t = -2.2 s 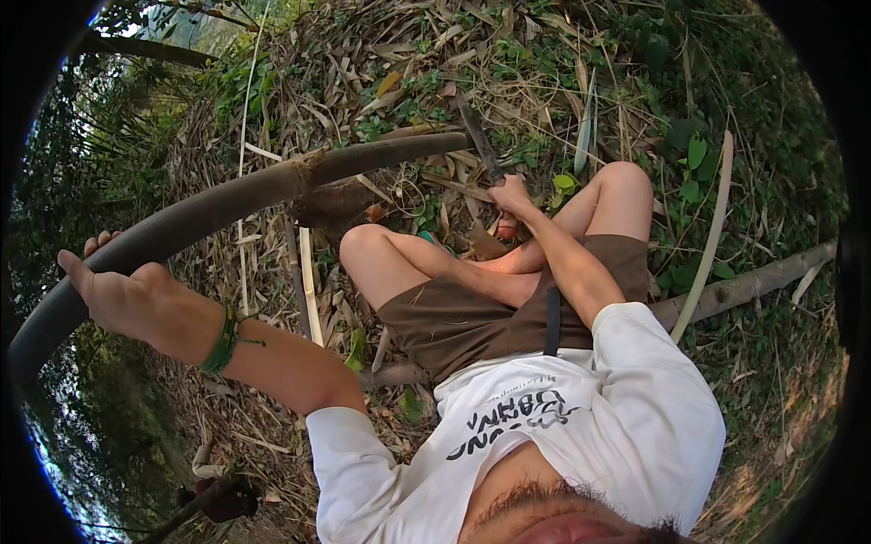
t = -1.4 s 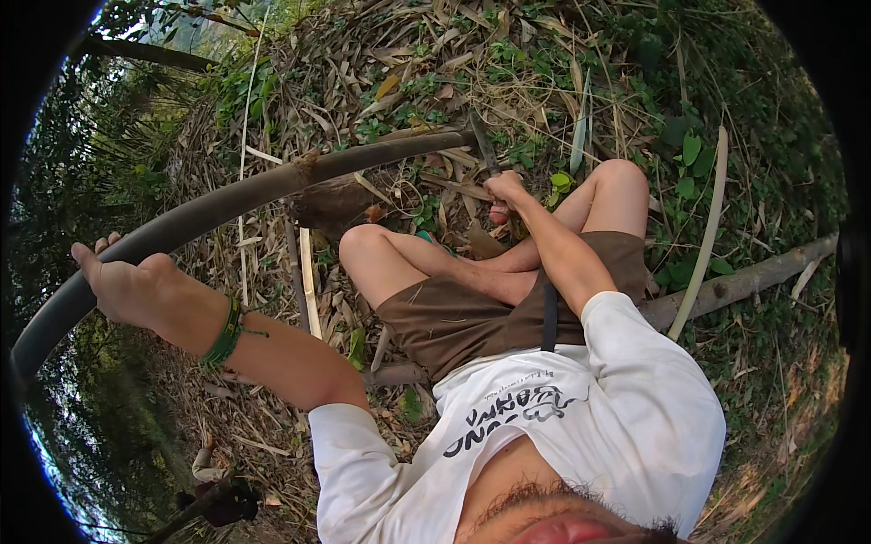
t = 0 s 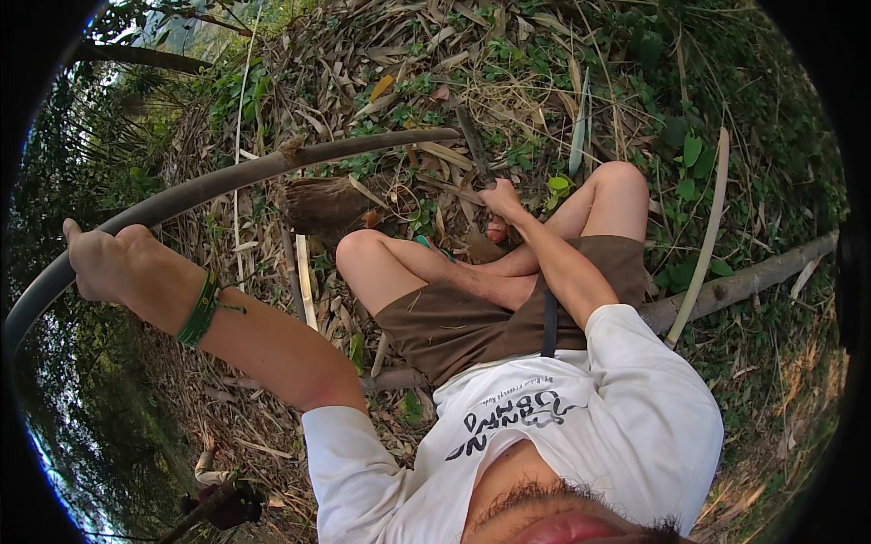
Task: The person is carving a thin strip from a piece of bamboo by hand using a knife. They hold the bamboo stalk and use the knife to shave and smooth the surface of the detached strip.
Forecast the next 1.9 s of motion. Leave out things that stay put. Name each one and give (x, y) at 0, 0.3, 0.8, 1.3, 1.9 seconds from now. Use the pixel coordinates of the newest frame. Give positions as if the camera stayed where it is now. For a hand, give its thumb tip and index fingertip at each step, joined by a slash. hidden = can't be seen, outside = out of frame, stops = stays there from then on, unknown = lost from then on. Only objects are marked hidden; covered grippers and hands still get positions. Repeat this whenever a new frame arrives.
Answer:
large knife with wooden handle: (479, 156) (455, 150) (480, 151) stops
left hand: (76, 227)/(81, 235) (71, 228)/(83, 242) (72, 213)/(87, 230) (70, 216)/(86, 236) (82, 237)/(96, 253)

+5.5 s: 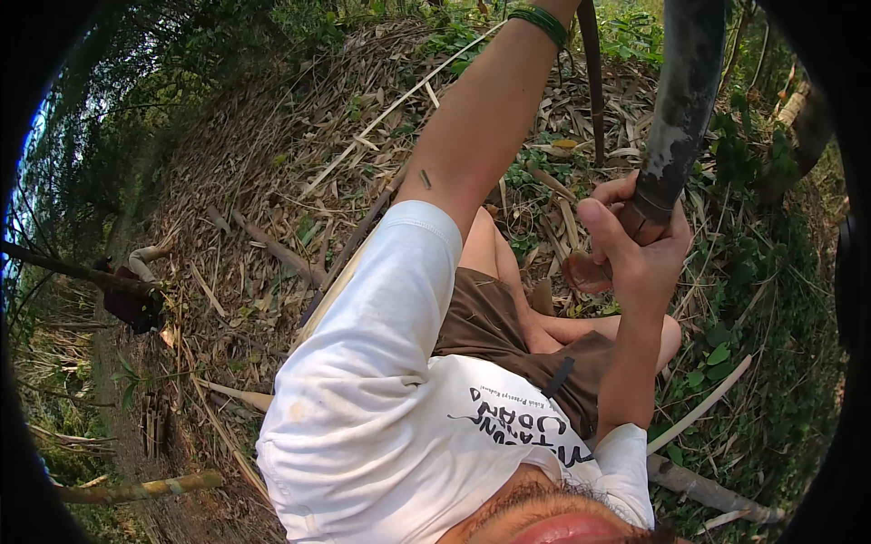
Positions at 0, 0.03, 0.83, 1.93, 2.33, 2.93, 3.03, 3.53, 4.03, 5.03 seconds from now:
long dark split bamboo piece: (592, 54) (593, 51) hidden (536, 175) (534, 160) (521, 126) (492, 120) (586, 62) (608, 55) (645, 94)
large knife with wooden handle: (676, 129) (664, 119) (601, 95) (521, 179) (571, 176) (574, 161) (564, 164) (625, 99) (619, 126) (616, 155)
right hand: (592, 198)/(608, 194) (577, 198)/(594, 189) (548, 146)/(567, 129) (544, 234)/(554, 250) (573, 198)/(568, 224) (576, 187)/(565, 218) (569, 195)/(564, 221) (628, 123)/(603, 150) (627, 142)/(614, 173) (614, 166)/(607, 189)

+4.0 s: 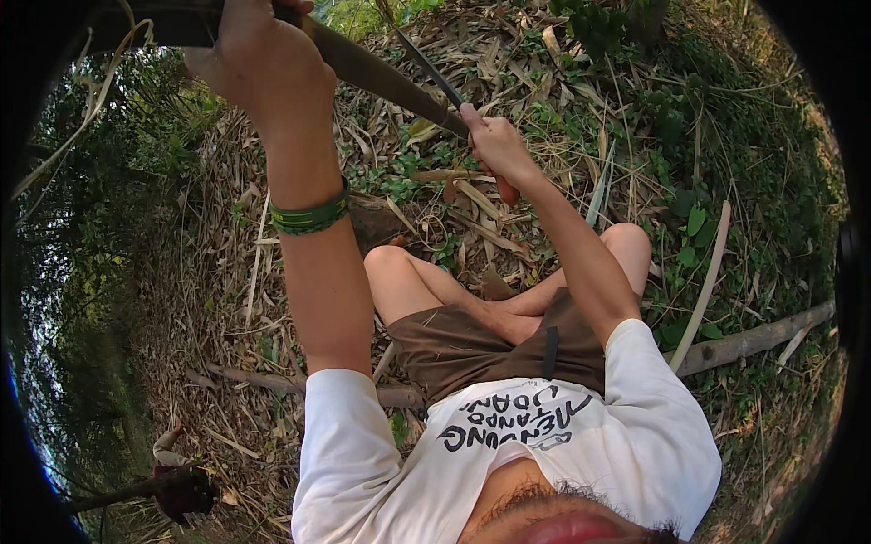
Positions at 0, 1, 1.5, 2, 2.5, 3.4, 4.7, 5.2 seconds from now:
long dark split bamboo piece: (347, 61) (417, 69) (378, 74) (338, 95) (330, 93) (393, 75) (337, 86) (313, 80)
large knife with wooden handle: (449, 92) (470, 118) (455, 123) outside (453, 4) (475, 118) (501, 0) (482, 149)
left hand: outside outside outside/(317, 1) (262, 7)/(276, 27) (256, 38)/(260, 47) outside/(307, 14) (248, 4)/(277, 13) (252, 29)/(243, 37)
right hand: (467, 103)/(476, 142) (474, 131)/(484, 155) (474, 131)/(480, 143) (532, 35)/(467, 63) (464, 7)/(450, 63) (463, 143)/(480, 161) (499, 20)/(461, 65) (492, 165)/(502, 193)

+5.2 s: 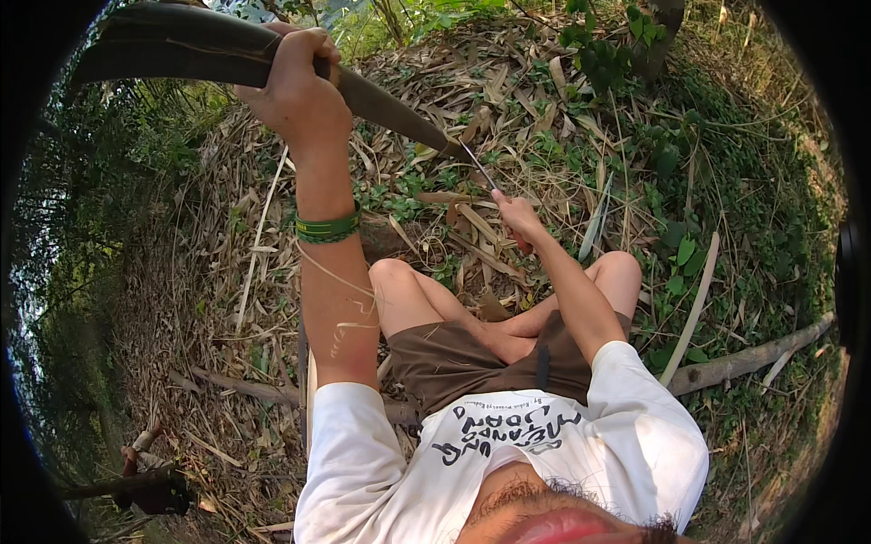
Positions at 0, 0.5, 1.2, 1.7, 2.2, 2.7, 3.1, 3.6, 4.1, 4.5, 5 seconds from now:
long dark split bamboo piece: (357, 92) (326, 120) (313, 199) (371, 272) (361, 293) (361, 285) (371, 282) (384, 285) (377, 280) (373, 283) (379, 288)
large knife with wooden handle: (485, 174) (468, 170) (439, 200) (460, 217) (470, 202) (499, 211) (525, 196) (488, 199) (518, 200) (511, 210) (508, 192)
left hand: (305, 29)/(293, 36) (213, 83)/(203, 85) (84, 234)/(89, 235) (195, 441)/(194, 424) (219, 456)/(213, 446) (204, 450)/(213, 439) (218, 455)/(221, 438) (238, 480)/(235, 460) (221, 464)/(227, 445) (218, 464)/(222, 445) (246, 478)/(243, 464)
right hand: (494, 190)/(501, 218) (472, 196)/(476, 223) (470, 238)/(487, 256) (486, 243)/(502, 262) (490, 223)/(505, 244) (504, 221)/(518, 248) (530, 213)/(529, 238) (503, 220)/(517, 243) (523, 212)/(531, 234) (521, 225)/(529, 254) (513, 201)/(517, 224)

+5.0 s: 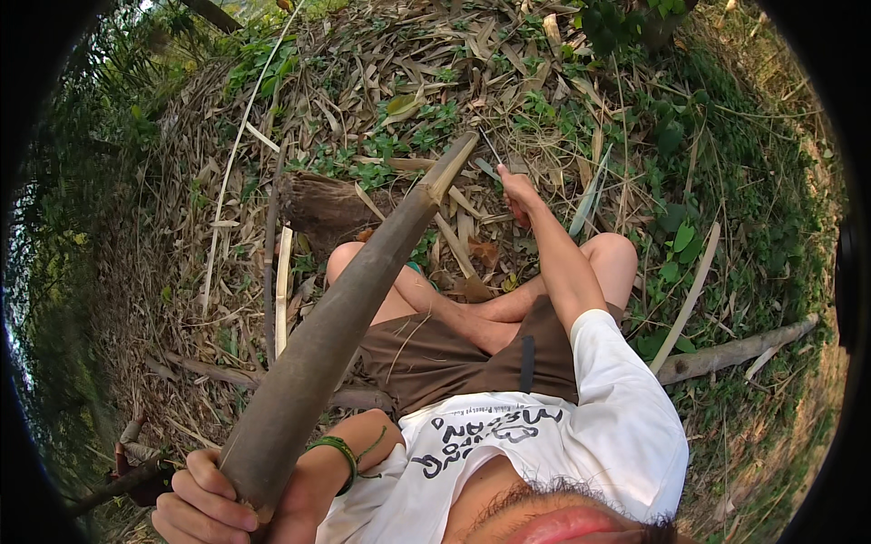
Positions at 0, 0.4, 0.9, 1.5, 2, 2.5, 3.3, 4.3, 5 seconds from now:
long dark split bamboo piece: (333, 324) (334, 335) (343, 334) (348, 339) (387, 333) (400, 305) (377, 309) (364, 315) (343, 305)
large knife with wooden handle: (495, 155) (449, 171) (426, 194) (425, 199) (429, 176) (453, 168) (426, 187) (433, 180) (449, 176)
left hand: outside outside outside outside outside outside outside (318, 542)/(278, 535) (281, 533)/(244, 526)
right hand: (500, 165)/(503, 191) (484, 212)/(500, 235) (465, 241)/(489, 256) (475, 246)/(498, 255) (473, 221)/(501, 241) (486, 203)/(506, 227) (481, 216)/(503, 241) (472, 206)/(499, 228) (471, 214)/(494, 240)

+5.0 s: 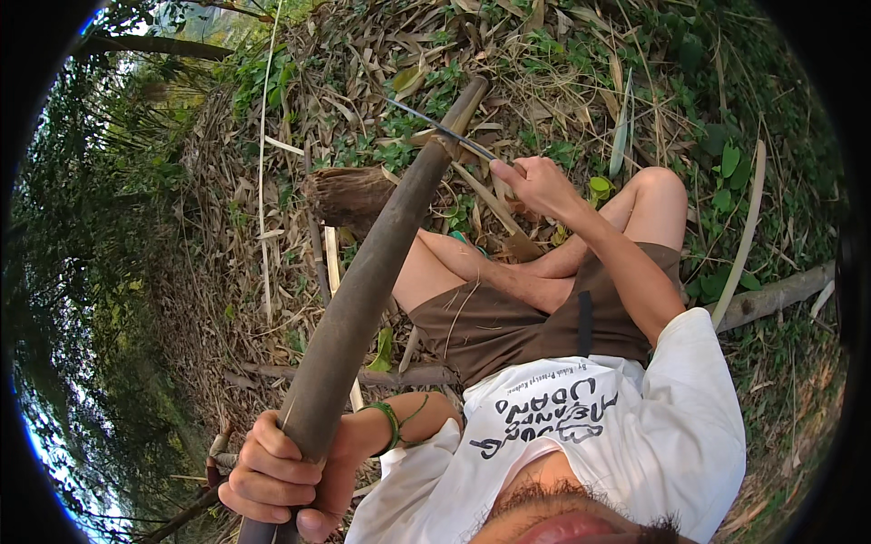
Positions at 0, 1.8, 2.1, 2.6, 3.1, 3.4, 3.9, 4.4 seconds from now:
long dark split bamboo piece: (357, 306) (335, 294) (331, 294) (346, 276) (326, 305) (285, 320) (235, 327) (226, 379)
large knife with wooden handle: (460, 140) (436, 132) (433, 153) (517, 130) (468, 143) (445, 149) (521, 149) (608, 17)
left hand: (315, 525)/(287, 521) (239, 453)/(241, 449) (231, 446)/(235, 447) (234, 431)/(239, 433) (236, 438)/(237, 438) (198, 451)/(199, 450) outside/(218, 541) (212, 538)/(212, 536)
right hand: (492, 175)/(526, 195) (466, 181)/(493, 202) (469, 194)/(493, 207) (527, 155)/(533, 189) (466, 203)/(480, 217) (446, 213)/(461, 218) (517, 180)/(528, 182) (594, 63)/(597, 64)

